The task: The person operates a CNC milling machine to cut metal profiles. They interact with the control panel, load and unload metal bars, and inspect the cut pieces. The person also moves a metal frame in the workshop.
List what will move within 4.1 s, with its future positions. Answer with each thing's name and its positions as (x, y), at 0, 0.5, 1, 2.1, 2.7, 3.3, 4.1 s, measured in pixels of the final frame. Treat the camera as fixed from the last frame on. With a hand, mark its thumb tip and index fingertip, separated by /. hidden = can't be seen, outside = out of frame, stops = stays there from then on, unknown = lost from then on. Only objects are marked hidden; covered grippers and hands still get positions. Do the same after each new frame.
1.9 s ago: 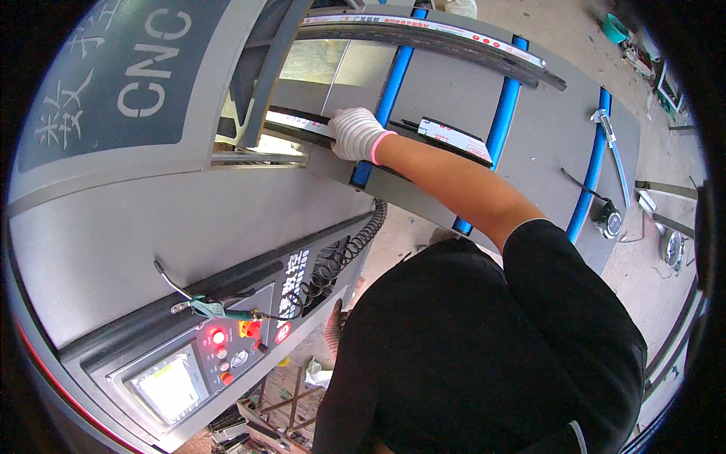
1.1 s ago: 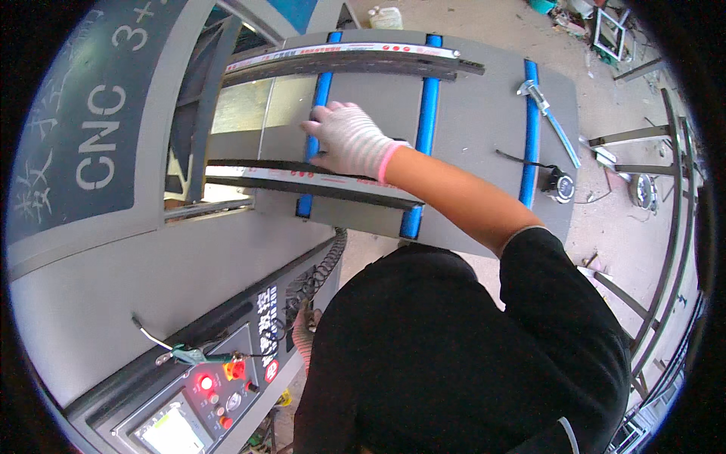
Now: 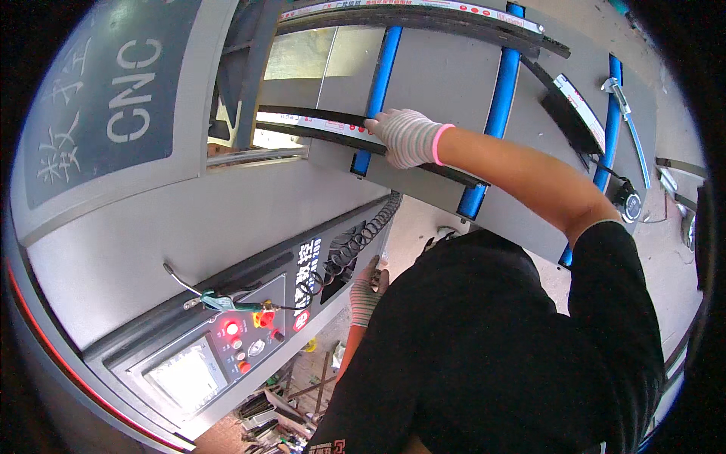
long black metal profile with white label film: (361, 136) (364, 138) (360, 139) (349, 149) (351, 128) (352, 125) (378, 119)
left hand: (385, 273)/(375, 257) (379, 273)/(371, 257) (328, 183)/(319, 185) (302, 116)/(328, 117) (319, 109)/(310, 156) (348, 146)/(324, 162) (259, 328)/(235, 346)
right hand: (391, 155)/(374, 128) (380, 153)/(352, 129) (375, 159)/(353, 135) (358, 161)/(335, 130) (372, 137)/(365, 116) (376, 130)/(375, 111) (382, 113)/(378, 89)

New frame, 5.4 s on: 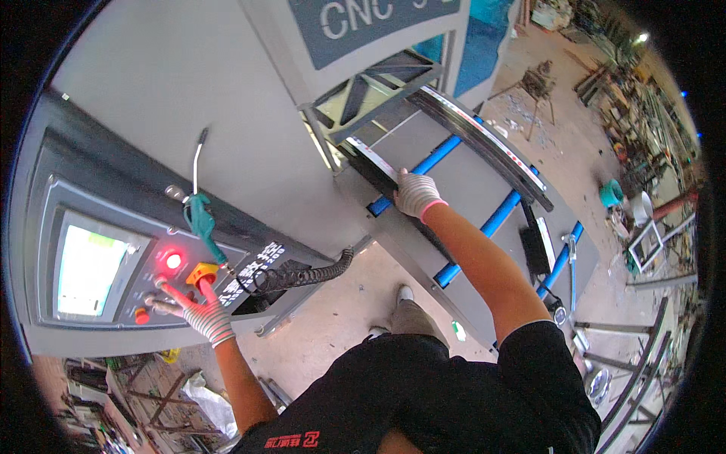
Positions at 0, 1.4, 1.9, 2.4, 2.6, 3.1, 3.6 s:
long black metal profile with white label film: (391, 185) (391, 179) (417, 208) stops
left hand: (199, 280)/(158, 280) (88, 127)/(40, 121) unknown
right hand: (399, 191)/(404, 175) (397, 180)/(394, 175) (481, 324)/(492, 300) (495, 335)/(506, 317) stops

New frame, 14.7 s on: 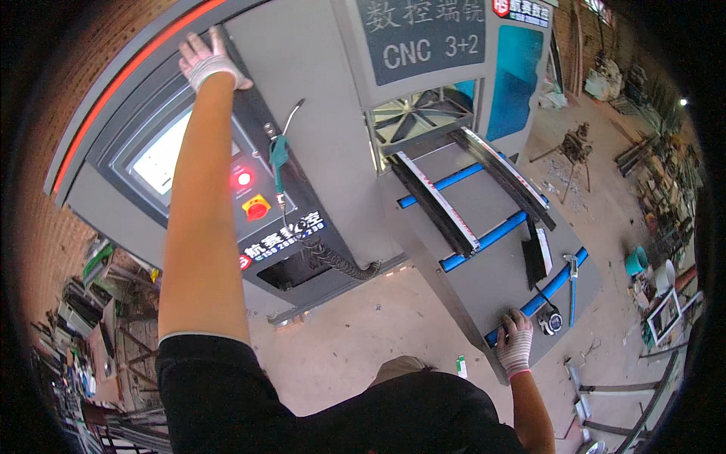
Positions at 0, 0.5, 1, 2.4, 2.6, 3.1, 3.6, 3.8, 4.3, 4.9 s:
left hand: (240, 80)/(212, 26) (251, 84)/(209, 29) (251, 84)/(215, 26) (242, 82)/(212, 27) (234, 81)/(211, 25) (228, 80)/(208, 27) (220, 82)/(206, 29) (222, 81)/(206, 28) (220, 76)/(203, 31) (229, 82)/(206, 28)

